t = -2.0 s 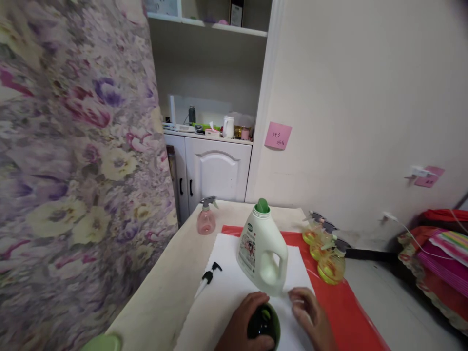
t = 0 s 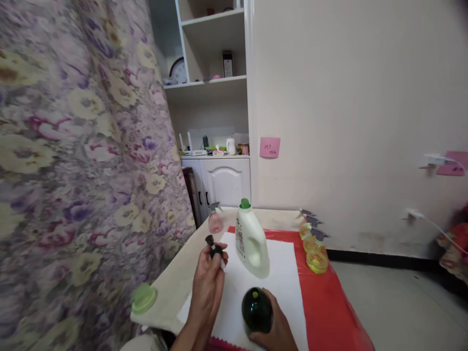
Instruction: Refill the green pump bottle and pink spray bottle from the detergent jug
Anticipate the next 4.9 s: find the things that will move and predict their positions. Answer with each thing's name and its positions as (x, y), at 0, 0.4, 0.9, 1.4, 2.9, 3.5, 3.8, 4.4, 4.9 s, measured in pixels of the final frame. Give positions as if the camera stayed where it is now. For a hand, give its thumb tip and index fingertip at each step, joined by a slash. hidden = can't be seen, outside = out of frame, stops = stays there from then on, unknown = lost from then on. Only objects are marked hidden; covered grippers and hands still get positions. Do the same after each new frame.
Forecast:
dark green bottle: (257, 311) (257, 313) (257, 318) (257, 322) (258, 323) (258, 328) stops
black pump head with tube: (215, 250) (243, 264) (248, 288) stops
left hand: (222, 254)/(218, 247) (252, 271)/(245, 261) (257, 298)/(253, 285) (252, 302)/(251, 285) (254, 302)/(250, 288) (254, 305)/(254, 290) (255, 303)/(253, 287) (254, 303)/(254, 291) (254, 308)/(254, 291)
right hand: (256, 339)/(263, 291) (257, 342)/(263, 292) (259, 344)/(261, 293) (258, 348)/(261, 296) (258, 350)/(261, 297) outside/(256, 300) outside/(256, 299) outside/(257, 299) outside/(256, 301)

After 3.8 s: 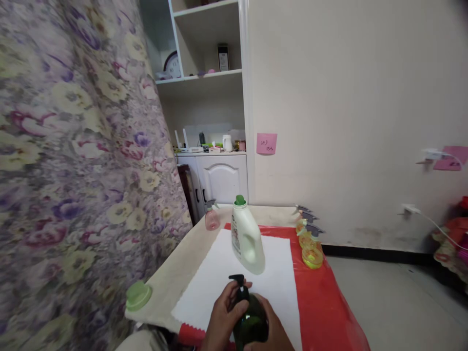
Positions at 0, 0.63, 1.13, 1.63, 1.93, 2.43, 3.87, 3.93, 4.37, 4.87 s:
dark green bottle: (251, 323) (251, 323) (250, 325) (253, 325) (251, 326) (250, 326) (253, 322) (253, 321) (261, 311) (286, 296)
black pump head with tube: (240, 286) (242, 285) (241, 288) (244, 290) (242, 290) (242, 287) (242, 288) (242, 286) (256, 282) (286, 269)
left hand: (247, 300)/(246, 283) (246, 299)/(246, 288) (246, 304)/(247, 287) (248, 307)/(250, 293) (247, 303)/(247, 291) (247, 301)/(250, 288) (251, 301)/(251, 288) (251, 298)/(251, 286) (261, 294)/(262, 280) (235, 291)/(236, 282)
right hand: outside/(249, 295) outside/(250, 295) outside/(249, 297) outside/(248, 299) outside/(248, 298) outside/(245, 299) outside/(250, 292) outside/(252, 290) (256, 339)/(262, 286) (283, 313)/(293, 277)

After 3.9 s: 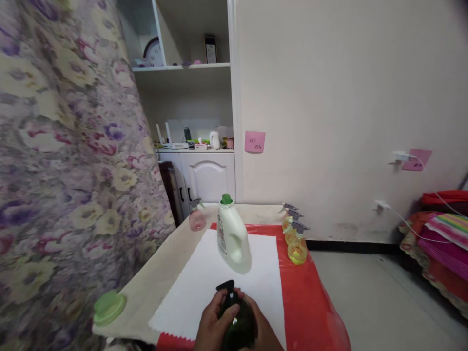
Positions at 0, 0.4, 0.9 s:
dark green bottle: (238, 326) (247, 314) (272, 296)
black pump head with tube: (228, 290) (242, 285) (273, 268)
left hand: (237, 303)/(237, 290) (247, 297)/(249, 282) (221, 295)/(222, 286)
right hand: outside/(238, 293) (241, 344)/(249, 288) (269, 314)/(279, 276)

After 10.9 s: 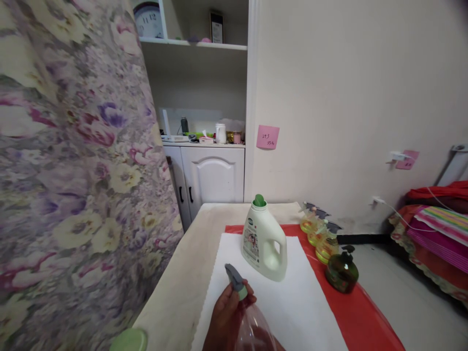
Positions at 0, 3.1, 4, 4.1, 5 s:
pale green detergent jug: (263, 241) (263, 241) (263, 241) (263, 241) (270, 249)
grey spray trigger head with tube: (235, 280) (216, 272) stops
left hand: (238, 289)/(245, 283) (242, 299)/(246, 274) (253, 303)/(253, 277) (253, 300)/(254, 279) (252, 297)/(257, 285)

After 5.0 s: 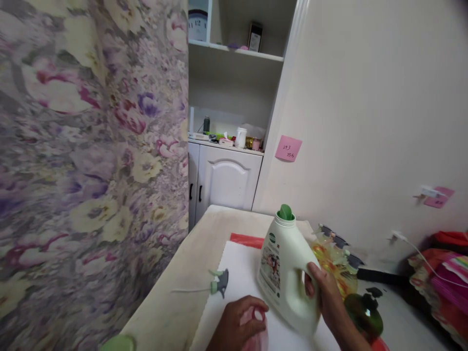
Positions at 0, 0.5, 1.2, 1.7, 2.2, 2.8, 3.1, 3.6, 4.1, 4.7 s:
pale green detergent jug: (288, 273) (329, 343) outside outside (336, 350) (338, 346) (337, 344) (338, 340) stops
pink translucent bottle: (254, 331) outside outside outside outside stops
left hand: (263, 326)/(269, 313) (262, 330)/(267, 317) (265, 335)/(267, 320) (263, 336)/(267, 323) (266, 332)/(271, 320) stops
right hand: (309, 264)/(315, 294) (354, 347)/outside outside outside outside outside/(360, 349) outside/(361, 346) outside/(363, 344) stops

